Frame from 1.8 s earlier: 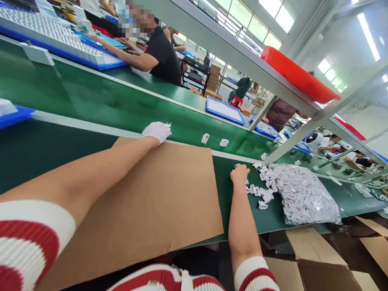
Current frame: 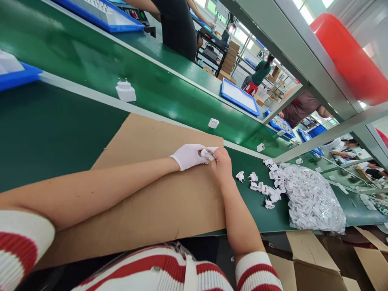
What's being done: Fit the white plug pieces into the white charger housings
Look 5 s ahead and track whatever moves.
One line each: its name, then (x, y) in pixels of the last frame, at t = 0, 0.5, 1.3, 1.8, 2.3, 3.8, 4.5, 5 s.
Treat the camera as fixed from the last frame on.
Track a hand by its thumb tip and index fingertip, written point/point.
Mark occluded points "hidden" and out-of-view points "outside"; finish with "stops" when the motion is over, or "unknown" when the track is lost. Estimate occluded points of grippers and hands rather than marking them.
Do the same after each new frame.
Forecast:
white charger housing: (204, 154) (207, 156) (70, 60) stops
white two-pin plug piece: (211, 151) (210, 152) (63, 47) stops
white charger housing: (213, 123) (213, 123) (218, 139) (220, 148) (211, 159) (179, 110) outside outside
white two-pin plug piece: (240, 176) (240, 176) (243, 180) (231, 164) (223, 157) (181, 104) outside outside
white charger housing: (261, 147) (261, 147) (261, 147) (261, 147) (261, 147) (261, 147) (237, 157) (220, 164)
white two-pin plug piece: hidden hidden hidden hidden hidden hidden (237, 158) (228, 161)
left hand: (211, 161)/(206, 158) (209, 159)/(203, 157) (205, 117)/(194, 105) (208, 148)/(212, 146) (209, 163)/(209, 158) (189, 113)/(184, 113) unknown
right hand: (215, 159)/(206, 156) (213, 158)/(207, 151) (241, 186)/(243, 176) (220, 163)/(223, 157) (218, 156)/(220, 152) unknown

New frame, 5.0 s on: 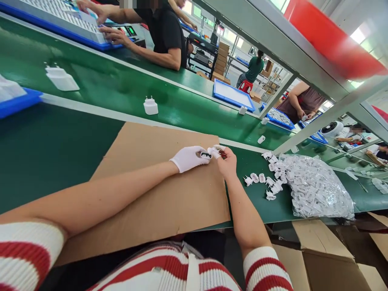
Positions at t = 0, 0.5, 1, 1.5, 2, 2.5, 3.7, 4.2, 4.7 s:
white charger housing: (205, 155) (202, 153) (200, 155) (169, 110) (133, 93) stops
white two-pin plug piece: (214, 152) (206, 150) (205, 155) (171, 105) (130, 85) stops
left hand: (209, 160)/(207, 156) (211, 161)/(207, 159) (210, 161)/(205, 160) (181, 112)/(176, 114) (212, 151)/(211, 145) (209, 159)/(214, 151) (209, 159)/(214, 155) stops
right hand: (211, 150)/(213, 147) (211, 156)/(207, 155) (208, 155)/(210, 148) (206, 158)/(206, 150) (212, 153)/(210, 148) (212, 152)/(211, 147) (277, 170)/(284, 171) (290, 167)/(294, 165) unknown

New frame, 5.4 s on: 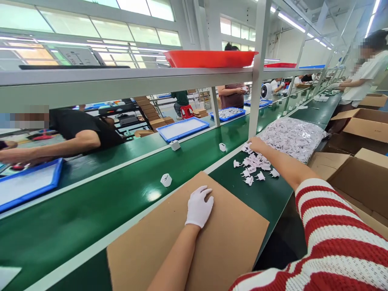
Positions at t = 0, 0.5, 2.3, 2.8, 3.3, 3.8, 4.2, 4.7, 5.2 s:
white charger housing: (166, 179) (166, 179) (165, 222) (175, 223) (171, 231) (163, 238) (161, 242) (104, 224) (23, 284)
white two-pin plug piece: hidden hidden hidden (151, 267) outside (123, 276) (139, 264) (92, 225) (6, 284)
white charger housing: (223, 147) (223, 147) (223, 147) (223, 147) (223, 147) (223, 147) (223, 147) (223, 147) (150, 189)
white two-pin plug piece: hidden hidden hidden hidden hidden hidden hidden (229, 167) (206, 178)
left hand: (208, 197)/(211, 191) (208, 197)/(211, 190) (175, 228)/(174, 223) (187, 221)/(183, 213) (191, 219)/(189, 214) (191, 218)/(189, 211) (191, 219)/(189, 218) (135, 199)/(127, 206) (155, 200)/(151, 194)
right hand: (252, 147)/(248, 143) (240, 153)/(240, 150) unknown

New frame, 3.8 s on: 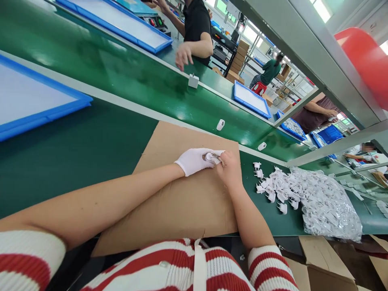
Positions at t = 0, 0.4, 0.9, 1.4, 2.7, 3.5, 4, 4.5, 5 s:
white charger housing: (209, 158) (215, 160) (199, 115) (173, 106) stops
white two-pin plug piece: (214, 158) (226, 162) (205, 111) (171, 98) stops
white charger housing: (221, 124) (221, 124) (221, 124) (216, 125) (234, 158) (183, 123) (152, 100) stops
white two-pin plug piece: hidden hidden (264, 168) (250, 159) (228, 155) (184, 120) (143, 88) stops
white charger housing: (262, 146) (262, 146) (262, 146) (262, 146) (262, 146) (262, 146) (252, 155) (240, 166) (228, 161)
white two-pin plug piece: hidden hidden hidden hidden hidden hidden (271, 174) (261, 166) (238, 163)
left hand: (214, 164)/(215, 158) (212, 164)/(209, 161) (197, 115)/(189, 114) (202, 128)/(201, 122) (223, 159)/(222, 153) unknown
right hand: (220, 162)/(216, 164) (216, 161)/(211, 158) (258, 167)/(257, 162) (238, 155)/(238, 150) (228, 159)/(220, 156) (255, 177)/(254, 171) (234, 161)/(235, 155) (233, 153)/(234, 150) (228, 159)/(223, 153)

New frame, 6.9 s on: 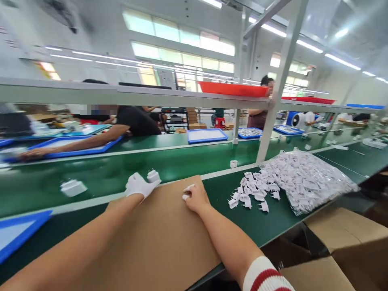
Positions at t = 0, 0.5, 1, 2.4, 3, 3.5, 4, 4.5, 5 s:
white charger housing: (233, 163) (233, 163) (233, 163) (233, 163) (233, 163) (233, 163) (233, 163) (233, 163) (150, 181)
white two-pin plug piece: hidden hidden hidden hidden hidden hidden hidden (223, 182) (203, 185)
left hand: (159, 178)/(142, 177) outside/(103, 261) outside/(108, 255) (194, 208)/(196, 208) (187, 209)/(189, 211) (174, 211)/(183, 209) (176, 212)/(184, 210) (175, 212)/(183, 211) (157, 185)/(155, 182)

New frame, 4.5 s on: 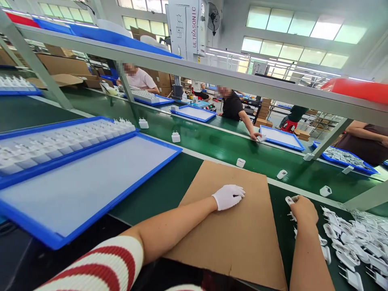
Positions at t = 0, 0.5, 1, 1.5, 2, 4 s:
white charger housing: (241, 162) (242, 164) (247, 164) (251, 194) (242, 188) (216, 152)
white two-pin plug piece: (292, 200) (271, 190) (262, 191) (257, 193) (248, 192) (216, 148)
white charger housing: (282, 174) (282, 174) (282, 174) (282, 174) (282, 174) (245, 178)
left hand: (240, 197)/(245, 200) (234, 166)/(232, 162) (239, 167)/(240, 164) (245, 197)/(244, 193) (248, 198)/(241, 196) (241, 182)/(241, 181)
right hand: (293, 204)/(291, 202) (267, 191)/(271, 194) (260, 194)/(262, 187) (254, 193)/(254, 189) (249, 192)/(243, 188) (260, 190)/(263, 187)

